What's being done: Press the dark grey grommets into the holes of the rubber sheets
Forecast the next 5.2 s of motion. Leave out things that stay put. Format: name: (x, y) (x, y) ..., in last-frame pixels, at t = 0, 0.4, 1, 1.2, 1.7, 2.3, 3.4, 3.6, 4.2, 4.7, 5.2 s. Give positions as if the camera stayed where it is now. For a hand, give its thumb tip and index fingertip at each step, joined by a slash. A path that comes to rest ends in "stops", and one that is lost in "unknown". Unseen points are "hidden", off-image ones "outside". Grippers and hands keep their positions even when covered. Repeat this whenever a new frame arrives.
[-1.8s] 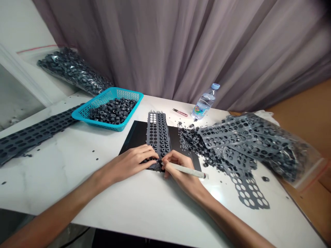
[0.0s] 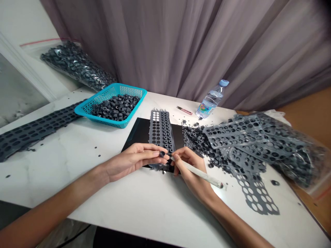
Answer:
white craft knife: (198, 172) (198, 172) (200, 176) (200, 176) (194, 180) (191, 173) (186, 172) (190, 174) (189, 170) (188, 170) (171, 175)
dark grey grommet: (162, 154) (162, 155) (159, 159) (159, 161) (167, 137) hidden hidden hidden hidden hidden hidden
left hand: (160, 153)/(167, 150) (160, 152)/(168, 151) (160, 156)/(170, 157) (161, 156)/(171, 159) (169, 135)/(176, 136) (167, 137)/(166, 140) (147, 147)/(147, 149) (153, 158)/(154, 155) (160, 157)/(162, 157) (159, 155)/(161, 156) (162, 129)/(163, 130)
right hand: (175, 154)/(174, 159) (175, 155)/(174, 159) (176, 155)/(175, 159) (176, 155)/(175, 159) (169, 164)/(169, 168) (169, 163)/(167, 165) (163, 164)/(162, 166) (167, 159)/(167, 163) (168, 158)/(167, 162) (168, 157)/(167, 162) (169, 157)/(170, 148)

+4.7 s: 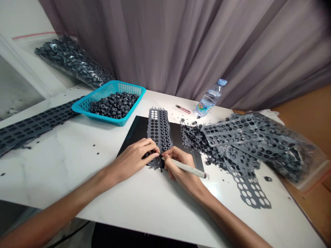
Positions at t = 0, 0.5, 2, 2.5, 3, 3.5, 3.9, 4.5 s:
white craft knife: (186, 167) (169, 172) (199, 144) (210, 155) (208, 154) (206, 157) (203, 160) (221, 153)
grey perforated rubber sheet with grommets: (159, 136) (157, 136) (146, 143) (148, 145) stops
left hand: (158, 153)/(160, 154) (160, 127)/(162, 129) (117, 147)/(111, 142) (180, 149)/(183, 151) (178, 146)/(182, 150) (179, 146)/(182, 150) (180, 144)/(180, 148) (180, 143)/(179, 145)
right hand: (166, 154)/(166, 160) (168, 154)/(169, 146) (191, 130)/(184, 136) (188, 149)/(189, 150) (187, 147)/(187, 151) (186, 148)/(186, 152) (186, 151)/(185, 155) (198, 140)/(196, 144)

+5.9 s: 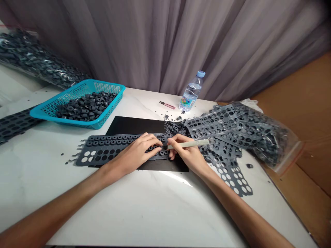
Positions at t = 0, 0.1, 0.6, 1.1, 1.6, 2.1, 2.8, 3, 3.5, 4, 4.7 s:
white craft knife: (189, 144) (189, 143) (187, 143) (185, 148) (195, 148) (191, 149) (188, 150) (188, 153) (187, 156) (193, 153) (184, 146)
dark grey grommet: hidden hidden hidden (150, 127) (158, 142) (161, 142) (162, 145) (162, 143) hidden hidden hidden
left hand: (162, 149)/(164, 148) (161, 150)/(163, 147) (161, 149)/(163, 147) (152, 127)/(152, 129) (157, 138)/(162, 139) (156, 137)/(162, 141) (158, 138)/(165, 143) (159, 136)/(166, 141) (108, 103)/(103, 98) (106, 103)/(107, 99) (158, 146)/(161, 146)
right hand: (169, 139)/(170, 146) (167, 144)/(170, 146) (168, 146)/(168, 147) (167, 147)/(167, 150) (173, 140)/(174, 144) (170, 142)/(170, 147) (169, 142)/(169, 146) (169, 142)/(168, 146) (170, 142)/(169, 147) (173, 140)/(173, 145) (167, 147)/(166, 148)

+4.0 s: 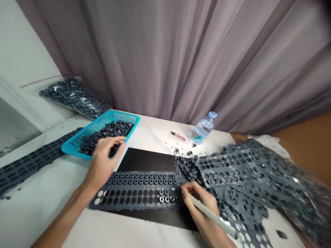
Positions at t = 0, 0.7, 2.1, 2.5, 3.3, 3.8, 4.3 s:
white craft knife: (207, 211) (197, 198) (197, 203) (198, 201) (198, 201) (193, 201) (193, 207)
dark grey grommet: hidden hidden (165, 187) (168, 190) (109, 134) hidden hidden
left hand: (123, 146)/(125, 140) (168, 195)/(171, 193) (163, 183)/(169, 182) (163, 186)/(168, 186) (109, 138)/(110, 132) (129, 152)/(131, 144) (163, 197)/(167, 202)
right hand: (184, 189)/(184, 194) (178, 195)/(176, 197) (175, 190)/(175, 195) (177, 189)/(176, 195) (174, 189)/(174, 195) (173, 194)/(171, 198) (170, 194)/(169, 199)

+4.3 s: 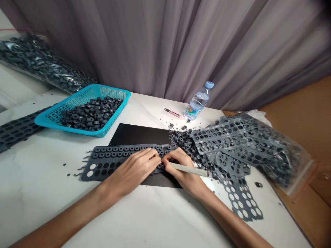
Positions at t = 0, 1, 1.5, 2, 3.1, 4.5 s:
white craft knife: (187, 169) (191, 166) (192, 167) (190, 167) (190, 179) (199, 176)
dark grey grommet: hidden hidden hidden hidden (158, 167) (158, 156)
left hand: (158, 162)/(162, 168) (153, 145)/(161, 148) (156, 147)/(164, 151) unknown
right hand: (166, 161)/(164, 165) (169, 155)/(168, 159) (169, 155)/(167, 159) (169, 154)/(168, 159) (166, 166)/(166, 168) (171, 163)/(173, 167)

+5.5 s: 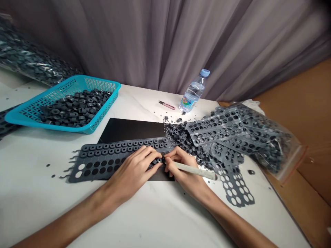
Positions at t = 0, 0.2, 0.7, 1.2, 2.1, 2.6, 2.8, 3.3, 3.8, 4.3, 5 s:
white craft knife: (191, 169) (191, 169) (191, 171) (204, 172) (210, 171) (190, 171) (189, 172) (189, 161) (188, 160) (186, 161) (191, 157)
grey perforated rubber sheet with grommets: (124, 158) (123, 158) (123, 158) (123, 158) (123, 158) (125, 161) (118, 165) (104, 166) (106, 166) stops
dark grey grommet: (159, 161) (159, 161) (142, 143) (153, 157) hidden hidden hidden hidden hidden hidden hidden
left hand: (159, 162)/(163, 162) (161, 163)/(163, 161) (144, 137)/(146, 139) (155, 150)/(158, 151) (129, 139)/(131, 136) (101, 162)/(108, 144) (87, 164)/(99, 147) (159, 154)/(160, 156) (157, 156)/(159, 156) (157, 145)/(158, 148) (155, 144)/(162, 148)
right hand: (166, 158)/(167, 161) (166, 158)/(167, 162) (168, 160)/(169, 164) (174, 152)/(174, 154) (185, 145)/(185, 151) (165, 160)/(166, 166) (163, 161)/(163, 166) (168, 158)/(166, 158) (167, 157)/(166, 157) (165, 158)/(167, 161) (169, 151)/(169, 152)

